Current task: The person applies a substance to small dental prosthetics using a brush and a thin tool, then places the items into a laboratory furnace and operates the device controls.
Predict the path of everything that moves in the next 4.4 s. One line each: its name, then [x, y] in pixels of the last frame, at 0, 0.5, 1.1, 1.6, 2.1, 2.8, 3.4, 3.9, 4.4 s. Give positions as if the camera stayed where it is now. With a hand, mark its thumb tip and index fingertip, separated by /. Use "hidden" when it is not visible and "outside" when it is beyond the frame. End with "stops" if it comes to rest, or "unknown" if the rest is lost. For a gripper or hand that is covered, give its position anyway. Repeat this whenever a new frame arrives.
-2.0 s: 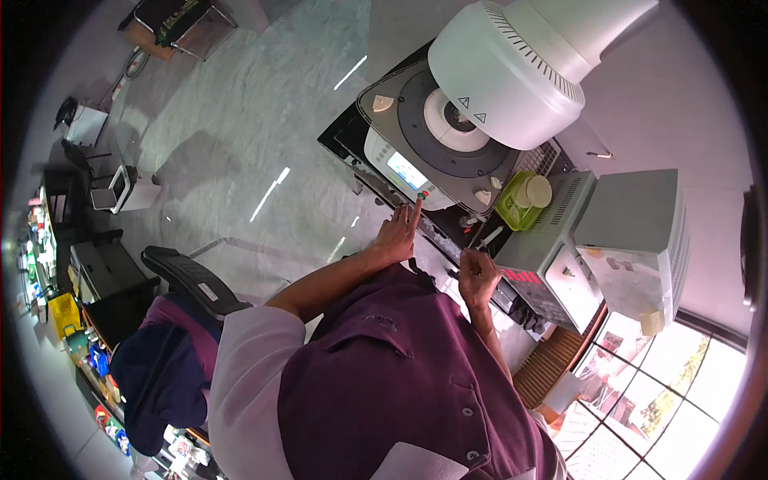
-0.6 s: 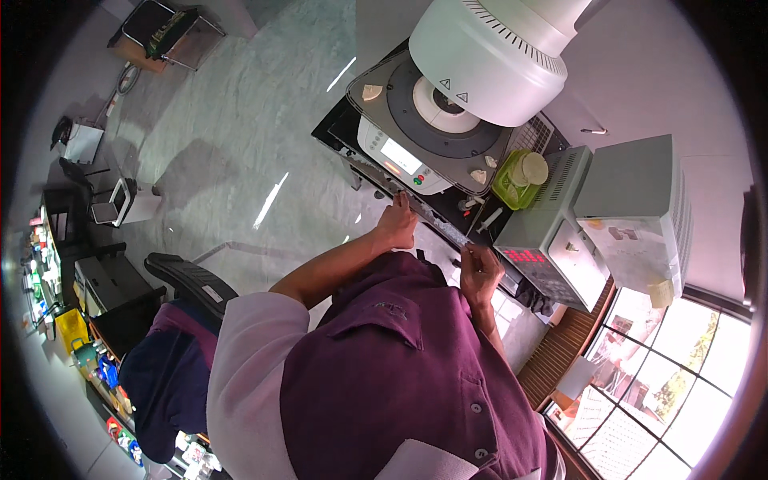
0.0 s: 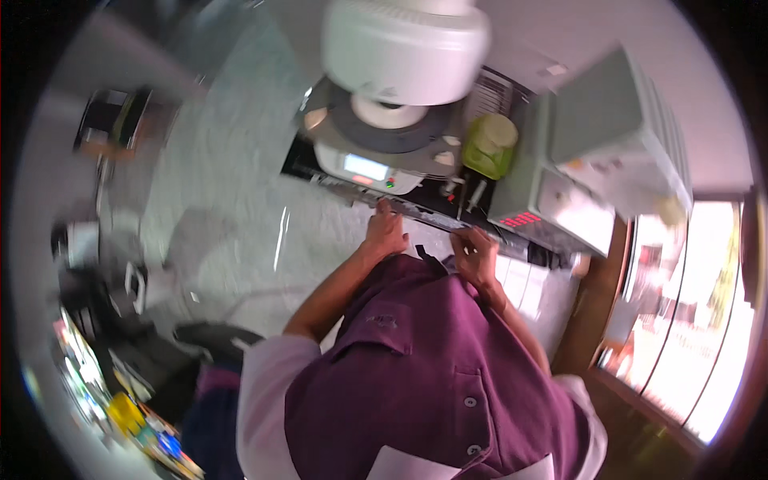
black cloth: [544, 257] [544, 257] [544, 257] [544, 257] [544, 257] [544, 257] [544, 257] [532, 253] [562, 229]
left hand: [404, 234]/[394, 213] [428, 239]/[426, 232] [456, 250]/[451, 243] [457, 249]/[440, 249] [443, 251]/[433, 246] [505, 255]/[492, 254] [549, 308]/[543, 303] [508, 296]/[503, 292] [491, 304]/[486, 300]
right hand: [454, 233]/[455, 230] [429, 243]/[432, 219] [457, 219]/[444, 219] [461, 237]/[456, 238] [481, 250]/[478, 247] [542, 273]/[540, 269] [559, 287]/[562, 280] [528, 259]/[544, 241] [556, 235]/[556, 223]

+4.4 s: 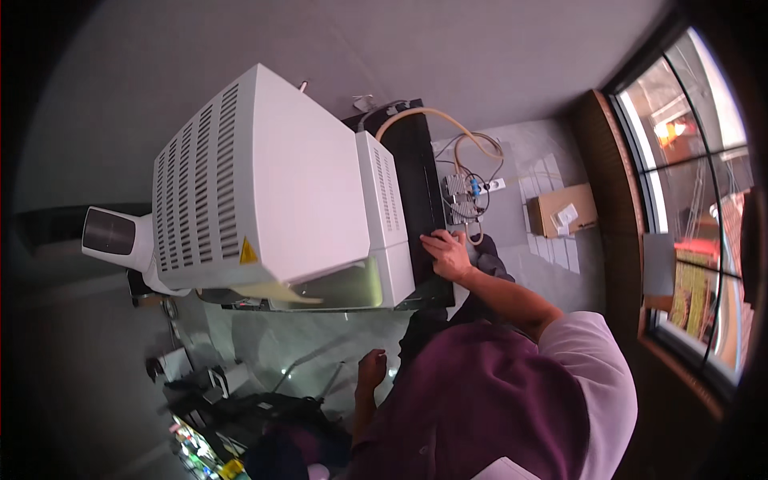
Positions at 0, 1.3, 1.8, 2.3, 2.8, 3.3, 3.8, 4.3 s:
black cloth: [439, 244] [443, 136] [499, 143] [519, 141] [370, 84] [308, 148] [365, 113] [420, 106]
left hand: [386, 352]/[385, 348] [473, 223]/[470, 216] [543, 79]/[529, 129] [528, 55]/[513, 48] [465, 232]/[431, 206] [475, 234]/[433, 206] [469, 238]/[431, 208] [460, 236]/[434, 211]
right hand: [435, 254]/[425, 242] [457, 143]/[447, 130] [507, 137]/[500, 137] [525, 132]/[518, 129] [386, 91]/[369, 83] [326, 153]/[317, 154] [382, 113]/[382, 116] [428, 127]/[412, 117]

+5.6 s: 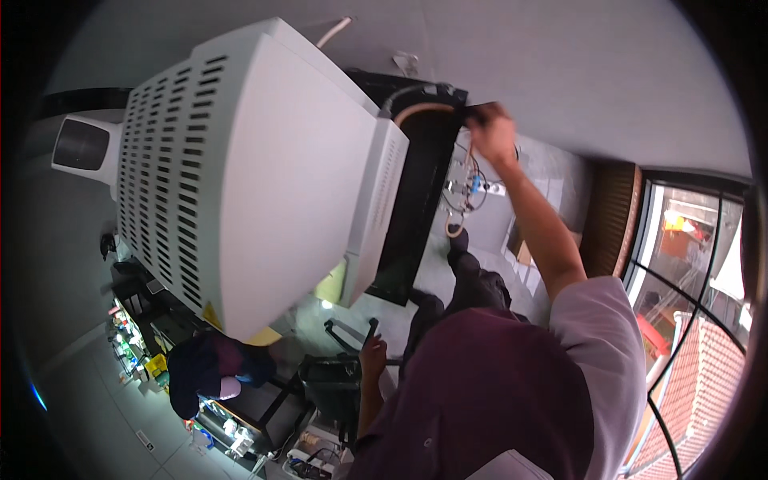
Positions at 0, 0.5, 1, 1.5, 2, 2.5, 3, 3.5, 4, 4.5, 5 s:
black cloth: [475, 116] [402, 219] [384, 281] [384, 285] [382, 283] [379, 302] [384, 314] [401, 288] [384, 296] [361, 300] [361, 300]
left hand: [383, 335]/[378, 328] [373, 344]/[369, 334] [340, 358]/[336, 349] [321, 319]/[320, 312] [281, 291]/[278, 288] [256, 247]/[251, 236] [268, 237]/[264, 222] [204, 298]/[208, 309] [245, 280]/[247, 287] [236, 283]/[236, 291] [231, 278]/[230, 285]
right hand: [469, 116]/[471, 103] [400, 224]/[399, 202] [389, 269]/[393, 255] [392, 276]/[398, 260] [388, 278]/[400, 264] [385, 294]/[400, 297] [390, 305]/[405, 310] [407, 280]/[427, 280] [398, 286]/[410, 285] [309, 252]/[316, 248] [310, 252]/[314, 253]

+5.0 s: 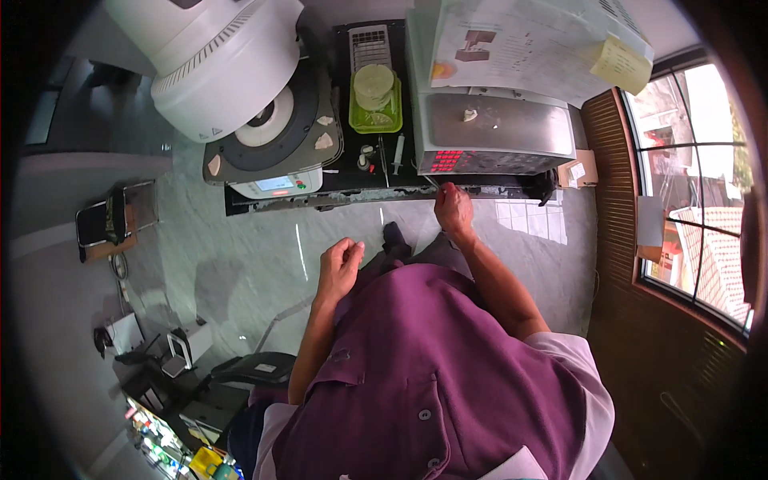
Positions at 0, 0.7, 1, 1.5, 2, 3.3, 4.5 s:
metal tweezers: [432, 184] [431, 224] [438, 202] [504, 106] [491, 97] [473, 95] [365, 121]
left hand: [361, 240]/[356, 256] [428, 214]/[440, 211] [439, 199]/[446, 200] [391, 197]/[403, 201] [346, 203]/[357, 203] unknown
right hand: [442, 186]/[445, 188] [453, 241]/[446, 251] [452, 234]/[456, 218] [518, 132]/[526, 134] [510, 107]/[516, 110] [491, 104]/[496, 105] [379, 131]/[388, 132]

